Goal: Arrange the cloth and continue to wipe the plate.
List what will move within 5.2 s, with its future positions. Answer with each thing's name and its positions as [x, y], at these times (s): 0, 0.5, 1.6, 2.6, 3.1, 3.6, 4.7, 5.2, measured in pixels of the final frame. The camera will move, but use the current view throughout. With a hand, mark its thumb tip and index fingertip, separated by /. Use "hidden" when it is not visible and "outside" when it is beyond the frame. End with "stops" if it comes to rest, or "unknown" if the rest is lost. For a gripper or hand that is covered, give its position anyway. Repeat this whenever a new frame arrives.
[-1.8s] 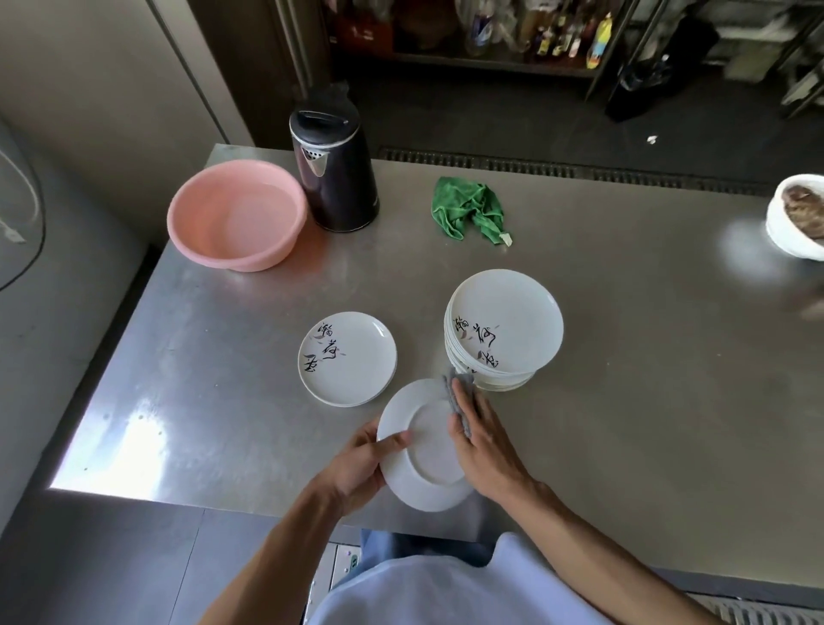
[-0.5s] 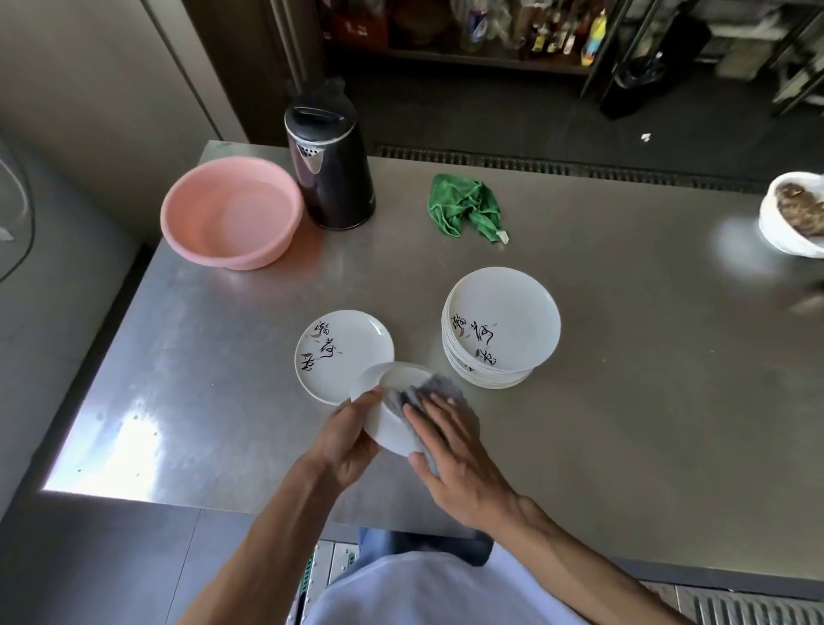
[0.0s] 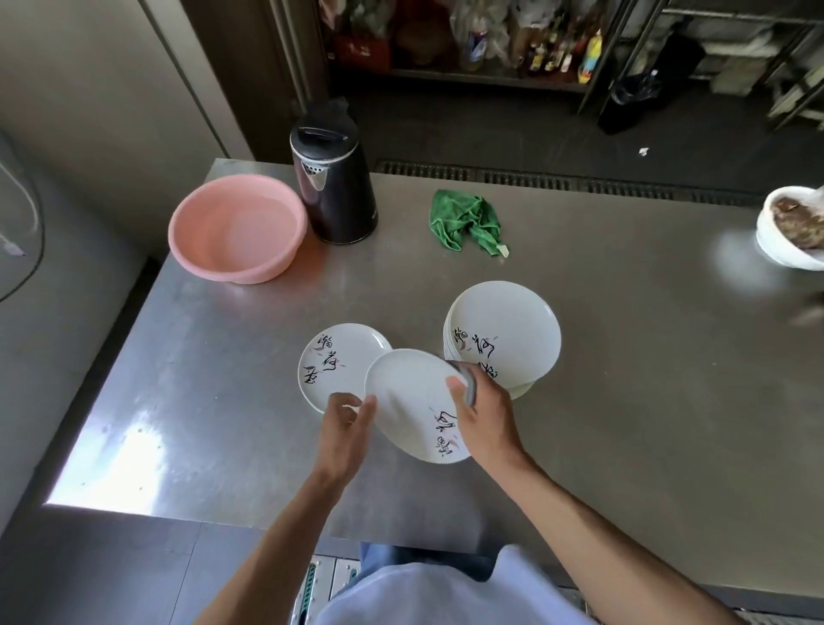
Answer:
grey cloth: [466, 383] [495, 396] [467, 429] [410, 433] [416, 431] [482, 442] [463, 461] [441, 445]
white plate with calligraphy: [421, 405] [428, 368] [504, 332] stops
white plate with calligraphy: [344, 367] [344, 367] [344, 367] [349, 370] [343, 369] [404, 425] [456, 455] [456, 464]
left hand: [367, 391]/[367, 403] [371, 374]/[379, 371] [449, 327]/[455, 314] [311, 389]/[299, 383] [300, 388]/[298, 383] [358, 436]/[360, 411] [404, 462]/[421, 435] [406, 463]/[426, 441]
right hand: [450, 378]/[439, 365] [477, 381]/[477, 378] [471, 414]/[463, 416] [412, 410]/[402, 409] [420, 407]/[412, 411] [489, 419]/[481, 424] [450, 497]/[433, 472] [426, 480]/[415, 452]

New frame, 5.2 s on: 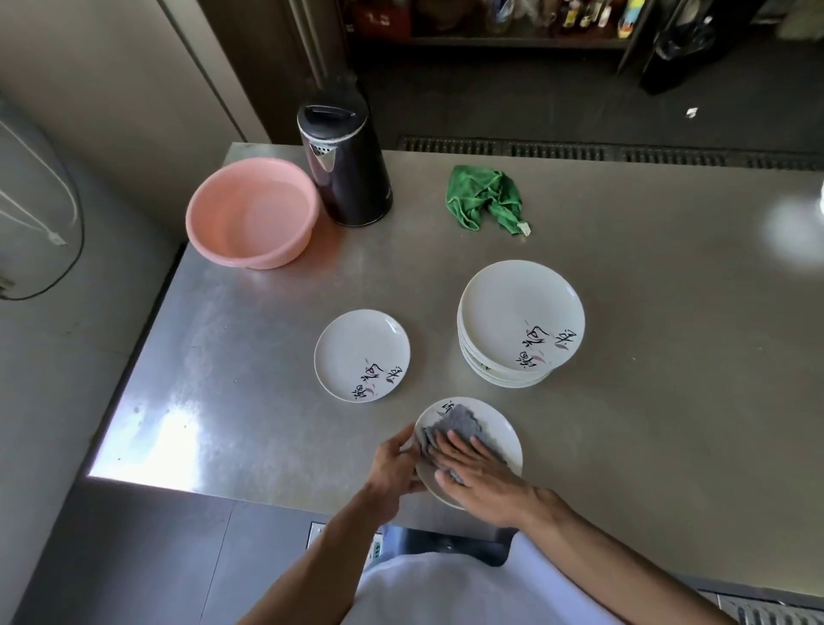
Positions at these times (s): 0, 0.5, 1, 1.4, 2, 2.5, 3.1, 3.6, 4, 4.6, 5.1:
grey cloth: [453, 433] [473, 419] [453, 423] [472, 421] [471, 421] [438, 429] [465, 421] [447, 415] [463, 415] [435, 417] [447, 449]
white plate with calligraphy: [469, 452] [474, 460] [472, 465] [454, 452] [457, 462] [449, 455] [432, 442] [443, 451] [435, 442] [444, 445] [442, 428]
left hand: [417, 450]/[439, 428] [427, 447]/[448, 429] [424, 450]/[442, 429] [432, 456]/[421, 452] [422, 460]/[434, 447] [419, 459]/[432, 449] [407, 465]/[411, 451] [420, 467]/[425, 443] [423, 459]/[420, 439] [411, 448]/[424, 431] [404, 425]/[417, 416]
right hand: [438, 468]/[427, 439] [448, 443]/[450, 413] [438, 451]/[437, 417] [450, 440]/[455, 414] [448, 439]/[455, 412] [433, 446]/[427, 422] [443, 438]/[451, 412] [430, 439]/[431, 416] [441, 436]/[447, 411] [423, 445]/[426, 416] [438, 476]/[436, 454]

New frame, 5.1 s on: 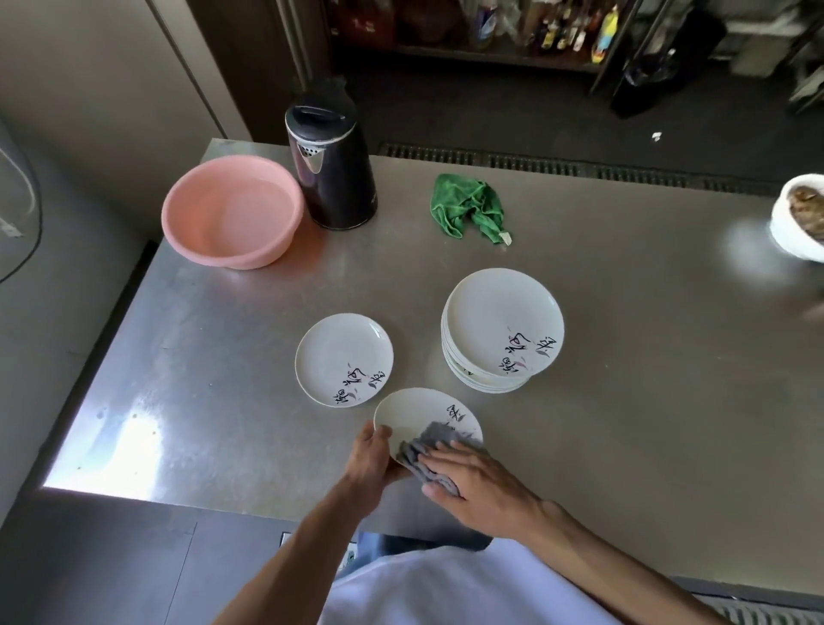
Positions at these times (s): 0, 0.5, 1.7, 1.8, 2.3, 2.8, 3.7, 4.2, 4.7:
grey cloth: [431, 452] [470, 406] [431, 428] [436, 442] [423, 408] [441, 401] [430, 404] [423, 404] [405, 414]
white plate with calligraphy: [427, 432] [439, 429] [436, 454] [432, 455] [434, 465] [431, 455] [423, 452] [429, 457] [433, 464]
left hand: [388, 429]/[401, 420] [412, 426]/[411, 420] [404, 440]/[412, 442] [399, 441]/[406, 443] [409, 442]/[413, 438] [415, 446]/[413, 444] [410, 440]/[414, 433] [419, 455]/[421, 446] [420, 453]/[420, 447]
right hand: [423, 479]/[420, 458] [459, 412]/[454, 404] [422, 461]/[421, 420] [433, 488]/[425, 444] [426, 419]/[413, 392] [440, 410]/[439, 385] [432, 419]/[433, 388] [415, 428]/[412, 395] [400, 431]/[394, 403]

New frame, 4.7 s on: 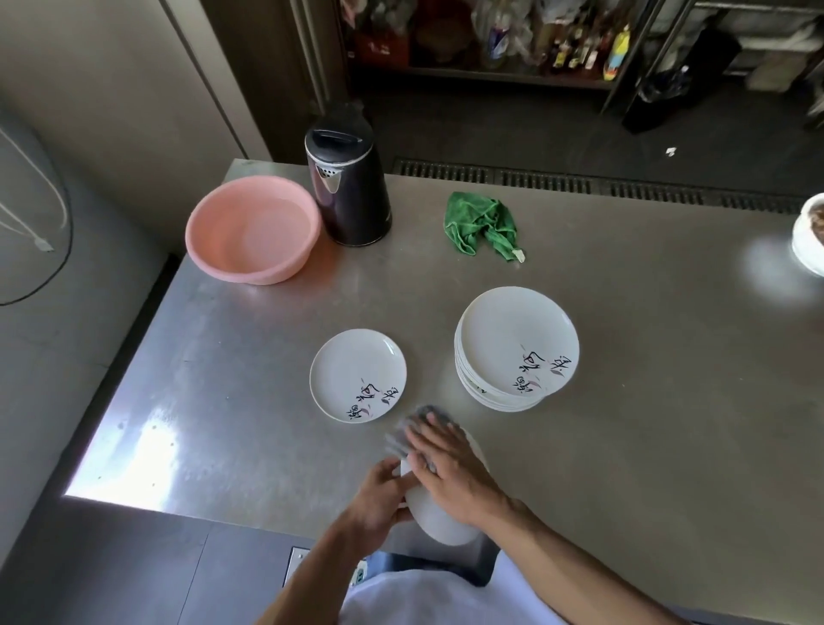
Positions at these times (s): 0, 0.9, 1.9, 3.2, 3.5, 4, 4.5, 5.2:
grey cloth: [417, 432] [437, 420] [437, 429] [457, 442] [461, 446] [454, 456] [440, 440] [430, 439]
white plate with calligraphy: [444, 483] [439, 481] [428, 475] [447, 344] [483, 339] [517, 341] stops
left hand: [431, 472]/[431, 465] [426, 475]/[425, 455] [406, 460]/[417, 456] [404, 358]/[410, 353] [435, 346]/[440, 345] [468, 347]/[453, 323] [355, 392]/[335, 378] [323, 405]/[321, 407]
right hand: [412, 449]/[406, 420] [436, 431]/[435, 403] [440, 451]/[441, 413] [468, 425]/[467, 437] [465, 442]/[464, 450] [462, 444]/[457, 460] [446, 434]/[445, 445] [440, 429]/[435, 442]

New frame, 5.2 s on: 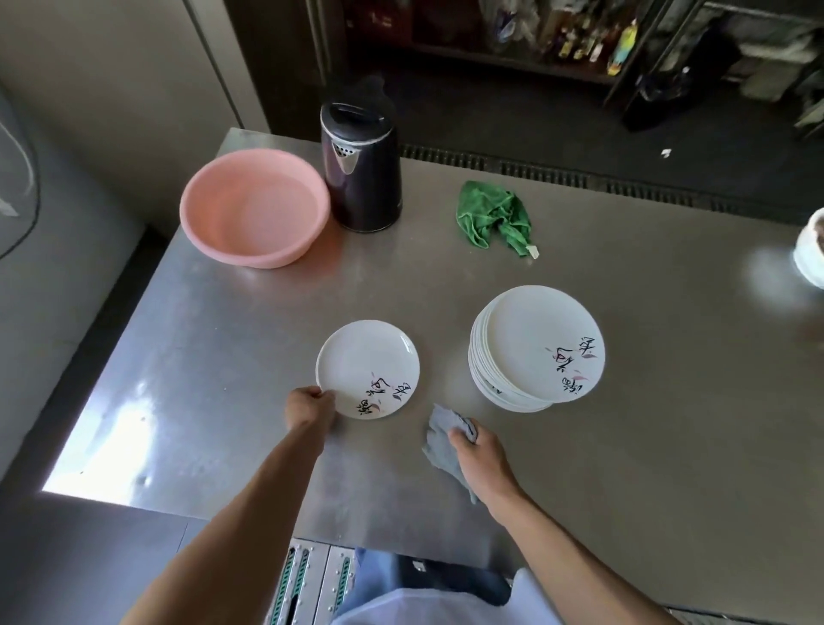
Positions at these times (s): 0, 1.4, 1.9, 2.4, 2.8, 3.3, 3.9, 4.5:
grey cloth: [448, 442] [475, 446] [479, 438] [478, 435] [447, 446] [442, 444] [468, 438] [434, 452]
white plate with calligraphy: [368, 370] [499, 472] [490, 471] [490, 481] [488, 481] [479, 474] [466, 475] [475, 486]
left hand: [329, 400]/[329, 403] [449, 484]/[464, 457] [438, 479]/[454, 443] [436, 486]/[455, 448] [437, 476]/[453, 464] [442, 474]/[429, 471] [424, 502]/[428, 477] [440, 490]/[446, 480]
right hand: [458, 432]/[454, 445] [459, 474]/[456, 441] [458, 465]/[462, 427] [459, 453]/[456, 418] [441, 479]/[437, 443] [437, 471]/[427, 437] [452, 453]/[460, 426] [435, 476]/[428, 446]

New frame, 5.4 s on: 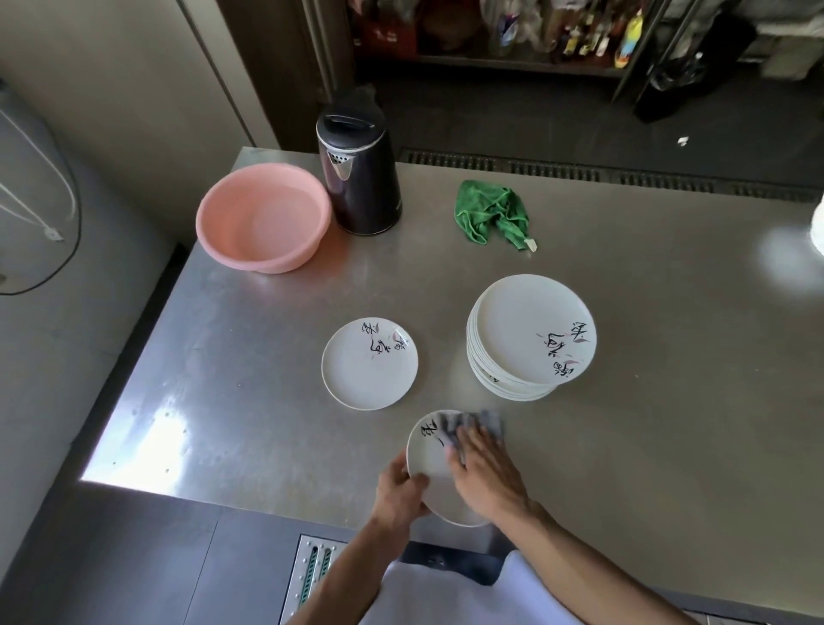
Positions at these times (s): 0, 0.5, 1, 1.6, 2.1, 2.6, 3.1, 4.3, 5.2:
grey cloth: [470, 429] [450, 430] [470, 439] [493, 400] [498, 404] [482, 441] [459, 427] [449, 406] [440, 409]
white plate with calligraphy: [457, 468] [459, 461] [439, 439] [458, 426] [447, 447] [458, 466] [460, 471] [448, 445] [450, 465]
left hand: [426, 483]/[432, 453] [427, 477]/[436, 458] [410, 453]/[422, 438] [429, 421]/[428, 413] [429, 438]/[421, 442] [430, 444]/[430, 451] [434, 451]/[435, 453] [436, 443]/[440, 429] [434, 458]/[439, 444]
right hand: [452, 442]/[458, 418] [437, 451]/[435, 423] [461, 462]/[457, 442] [475, 406]/[482, 410] [488, 415]/[486, 384] [469, 466]/[477, 424] [455, 445]/[453, 410] [449, 418]/[447, 389] [443, 422]/[440, 395]

